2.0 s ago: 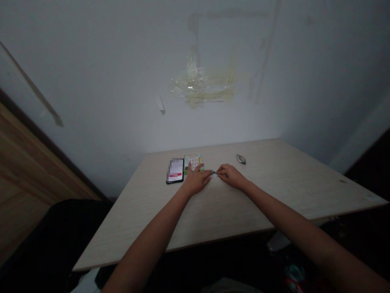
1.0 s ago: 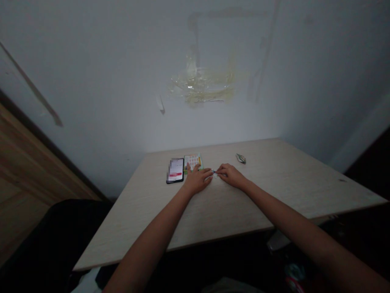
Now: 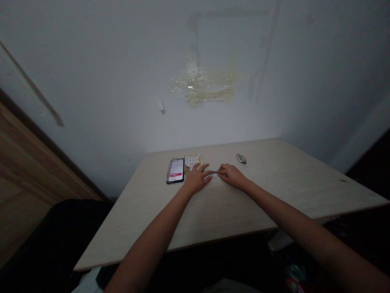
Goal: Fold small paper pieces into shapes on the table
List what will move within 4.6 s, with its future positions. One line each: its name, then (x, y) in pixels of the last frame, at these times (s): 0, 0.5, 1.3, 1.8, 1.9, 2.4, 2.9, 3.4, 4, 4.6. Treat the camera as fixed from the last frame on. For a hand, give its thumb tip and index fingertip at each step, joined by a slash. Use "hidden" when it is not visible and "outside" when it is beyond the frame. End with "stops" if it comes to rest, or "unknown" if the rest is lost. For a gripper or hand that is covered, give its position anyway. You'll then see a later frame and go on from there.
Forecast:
left hand: (212, 177)/(214, 173) (213, 180)/(215, 177) (214, 184)/(217, 181) (213, 179)/(216, 176) (213, 178)/(216, 176) (211, 175)/(210, 175) (211, 176)/(210, 174) (210, 173)/(211, 175) (209, 172)/(210, 174) (209, 172)/(209, 171)
right hand: (219, 176)/(214, 174) (219, 176)/(214, 174) (219, 175)/(215, 174) (219, 176)/(216, 172) (218, 178)/(216, 172) (218, 176)/(216, 173) (218, 175)/(217, 174) (218, 173)/(218, 172) (220, 170)/(220, 172) (221, 168)/(222, 169)

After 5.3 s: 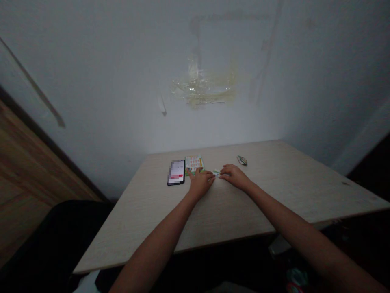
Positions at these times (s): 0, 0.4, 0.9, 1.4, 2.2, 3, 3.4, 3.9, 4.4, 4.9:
right hand: (220, 177)/(219, 177) (225, 175)/(217, 173) (222, 177)/(217, 176) (220, 177)/(218, 177) (220, 175)/(220, 175) (219, 176)/(221, 175) (219, 176)/(221, 176) (220, 175)/(214, 170) (218, 179)/(215, 178) (218, 179)/(218, 179)

